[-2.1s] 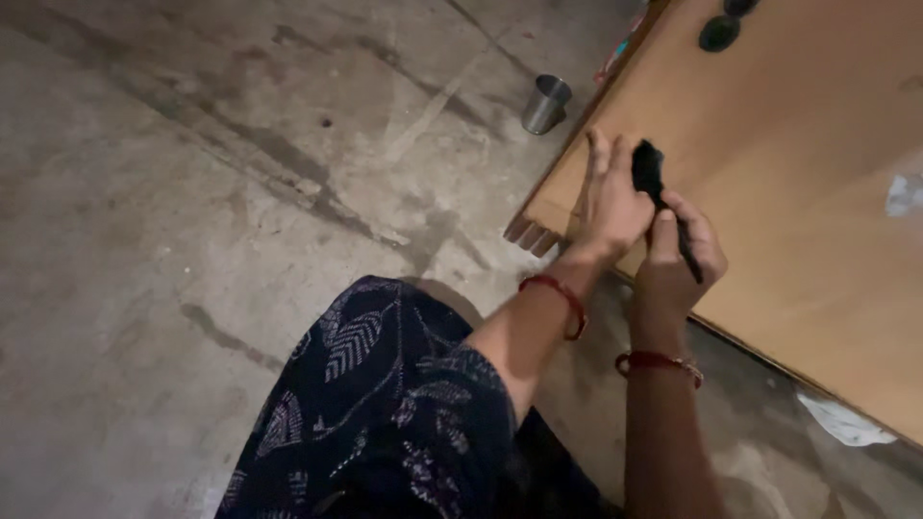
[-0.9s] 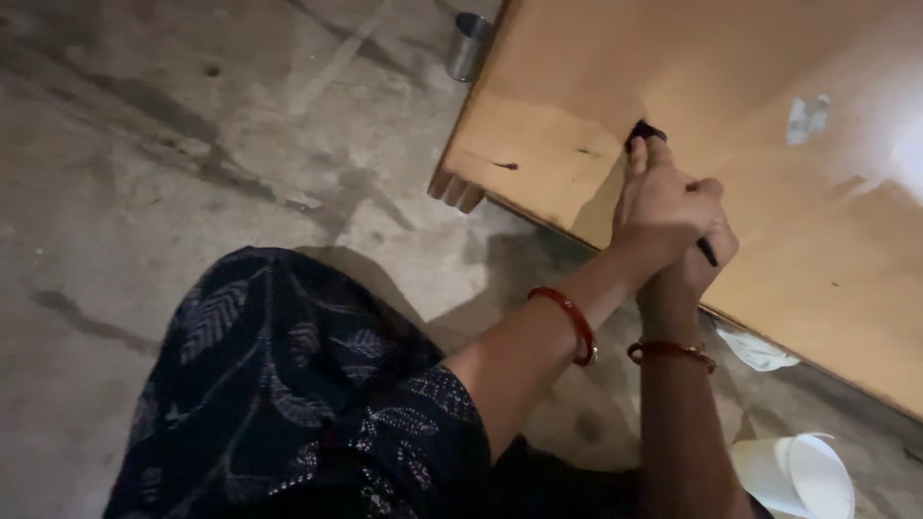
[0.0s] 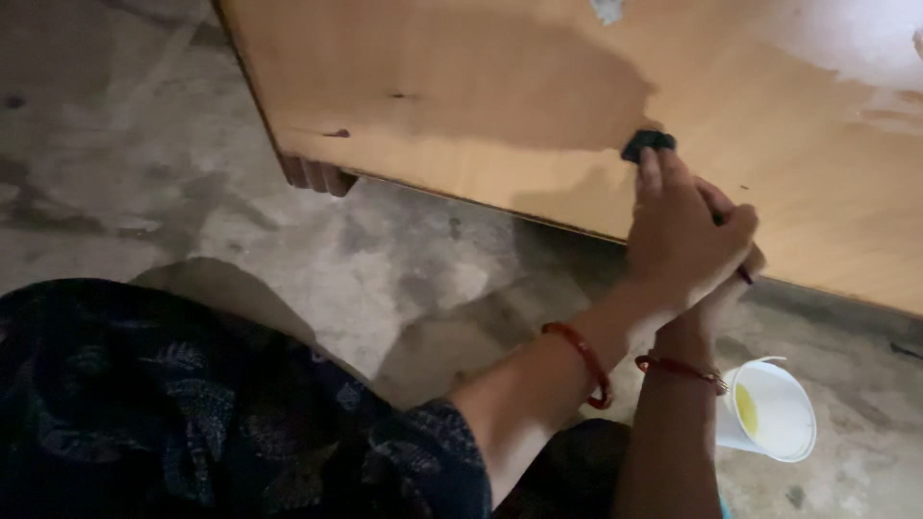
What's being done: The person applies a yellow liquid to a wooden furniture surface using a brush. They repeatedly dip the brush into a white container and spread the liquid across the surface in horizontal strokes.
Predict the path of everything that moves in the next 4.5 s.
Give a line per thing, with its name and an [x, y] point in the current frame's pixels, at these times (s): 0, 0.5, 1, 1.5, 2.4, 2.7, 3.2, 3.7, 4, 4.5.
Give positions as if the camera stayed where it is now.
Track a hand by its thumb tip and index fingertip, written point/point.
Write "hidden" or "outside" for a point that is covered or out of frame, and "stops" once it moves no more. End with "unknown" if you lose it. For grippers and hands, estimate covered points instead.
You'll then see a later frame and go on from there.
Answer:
black brush: [692, 199] [772, 231] [680, 199] [758, 214] [767, 205] [782, 202] [681, 173] [830, 194] [747, 168] [853, 225]
left hand: [750, 207]/[661, 144] [797, 252]/[774, 243] [715, 211]/[673, 163] [774, 245]/[759, 240] [803, 227]/[767, 175] [798, 228]/[782, 186] [716, 191]/[667, 143] [850, 234]/[843, 211] [803, 201]/[750, 160] [872, 265]/[845, 268]
right hand: [721, 219]/[695, 195] [732, 242]/[736, 229] [658, 219]/[672, 201] [718, 233]/[728, 216] [735, 229]/[740, 221] [742, 220]/[754, 218] [660, 211]/[659, 188] [793, 227]/[805, 212] [741, 210]/[746, 191] [863, 242]/[873, 228]

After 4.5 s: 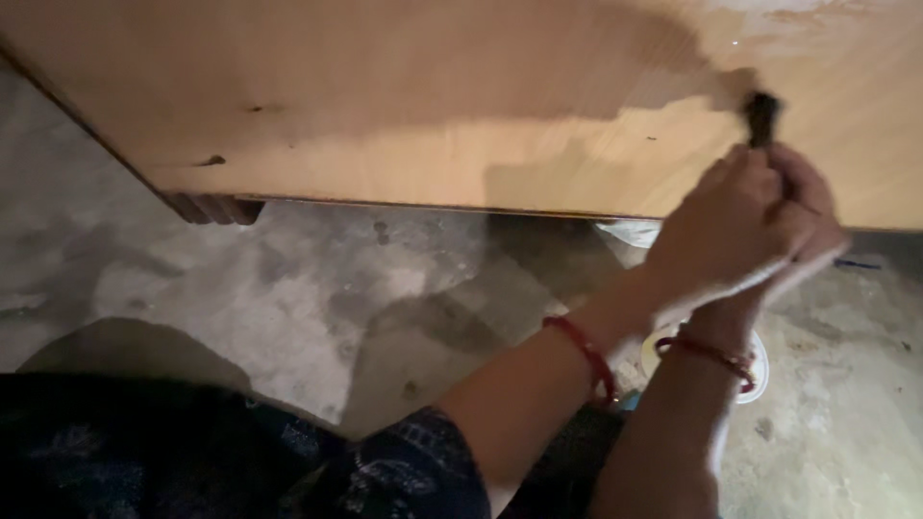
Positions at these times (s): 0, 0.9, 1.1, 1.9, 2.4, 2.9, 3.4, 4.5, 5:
black brush: [772, 159] [808, 165] [792, 164] [873, 147] [820, 153] [876, 178] [818, 156] [848, 161] [718, 130]
left hand: [795, 199]/[772, 204] [800, 226]/[804, 151] [792, 207]/[785, 187] [806, 198]/[782, 99] [766, 176]/[750, 79] [741, 197]/[771, 98] [849, 171]/[773, 114] [833, 225]/[823, 213] [791, 180]/[715, 125]
right hand: [785, 175]/[793, 158] [765, 163]/[770, 143] [778, 156]/[782, 141] [858, 163]/[872, 139] [818, 153]/[827, 130] [880, 177]/[889, 156] [812, 158]/[823, 138] [795, 182]/[817, 173] [748, 180]/[766, 157]

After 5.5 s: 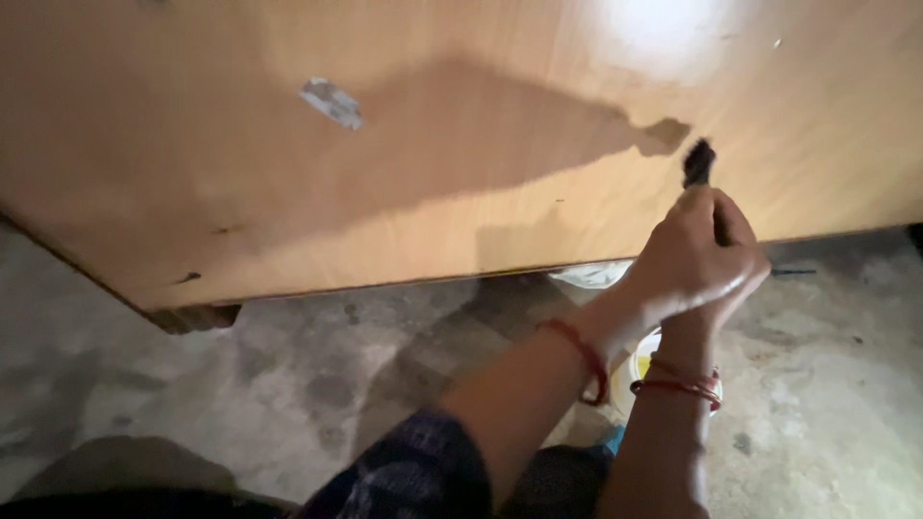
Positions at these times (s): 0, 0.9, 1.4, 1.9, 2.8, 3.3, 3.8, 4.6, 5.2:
black brush: [710, 199] [559, 195] [688, 187] [630, 189] [655, 210] [603, 224] [590, 222] [630, 227] [683, 221]
left hand: [729, 238]/[723, 228] [596, 228]/[566, 198] [710, 200]/[703, 195] [637, 187]/[632, 159] [671, 230]/[666, 224] [629, 248]/[598, 201] [620, 245]/[594, 218] [637, 216]/[607, 176] [558, 202]/[570, 200]
right hand: [712, 211]/[731, 195] [561, 202]/[576, 221] [683, 201]/[689, 189] [615, 197]/[624, 186] [645, 205]/[641, 209] [588, 230]/[596, 216] [592, 236]/[596, 221] [632, 225]/[625, 214] [682, 224]/[685, 208]

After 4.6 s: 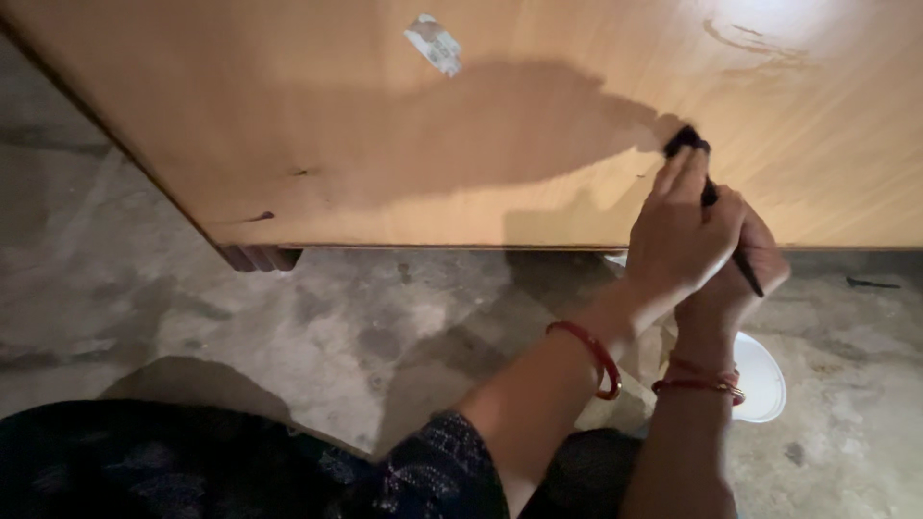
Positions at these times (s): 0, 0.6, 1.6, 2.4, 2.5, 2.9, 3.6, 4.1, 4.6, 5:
black brush: [715, 206] [778, 205] [813, 208] [830, 232] [808, 231] [787, 218] [784, 230] [797, 225] [813, 219] [798, 230]
left hand: [728, 193]/[696, 150] [634, 177]/[645, 177] [727, 163]/[697, 121] [731, 182]/[717, 161] [741, 184]/[727, 162] [733, 181]/[719, 163] [709, 180]/[689, 165] [721, 183]/[699, 160] [733, 186]/[707, 158] [725, 188]/[701, 161]
right hand: [719, 204]/[712, 192] [776, 208]/[782, 191] [809, 217]/[824, 198] [829, 234]/[843, 217] [812, 228]/[820, 211] [799, 222]/[806, 206] [801, 242]/[798, 221] [799, 232]/[803, 211] [817, 231]/[821, 205] [812, 238]/[808, 218]

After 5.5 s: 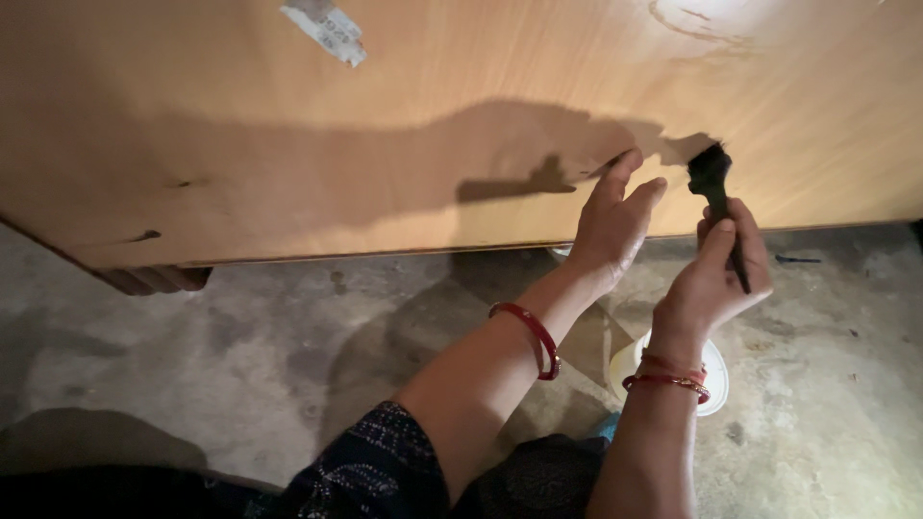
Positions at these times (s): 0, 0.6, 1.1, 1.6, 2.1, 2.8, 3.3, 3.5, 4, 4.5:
black brush: [723, 215] [748, 215] [699, 217] [698, 220] [733, 237] [664, 245] [676, 240] [627, 247] [677, 246] [626, 251]
left hand: [660, 179]/[639, 156] [654, 183]/[629, 156] [648, 182]/[630, 155] [649, 185]/[633, 163] [648, 203]/[628, 178] [637, 235]/[616, 206] [608, 222]/[598, 205] [601, 225]/[594, 210] [612, 224]/[609, 209] [596, 229]/[592, 215]
right hand: [730, 221]/[730, 200] [761, 222]/[761, 205] [718, 225]/[711, 206] [694, 226]/[705, 205] [734, 246]/[736, 228] [674, 256]/[671, 236] [679, 250]/[682, 232] [631, 261]/[628, 242] [676, 248]/[675, 233] [632, 254]/[625, 244]

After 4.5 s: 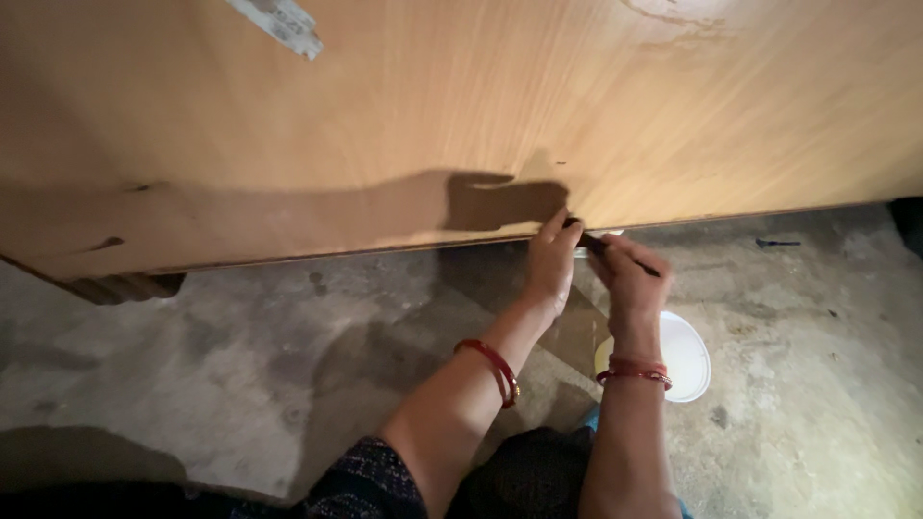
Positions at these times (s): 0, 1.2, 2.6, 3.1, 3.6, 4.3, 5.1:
black brush: [606, 245] [683, 341] [723, 385] [745, 392] [741, 387] [739, 383] [734, 380]
left hand: [576, 224]/[572, 210] [678, 334]/[648, 303] [719, 378]/[689, 339] [716, 381]/[691, 345] [709, 382]/[691, 349] [696, 366]/[689, 347] [696, 357]/[689, 339]
right hand: [611, 248]/[605, 239] [663, 342]/[673, 348] [719, 381]/[726, 378] [743, 391]/[746, 386] [738, 383]/[740, 376] [742, 386]/[747, 378] [738, 381]/[740, 373]

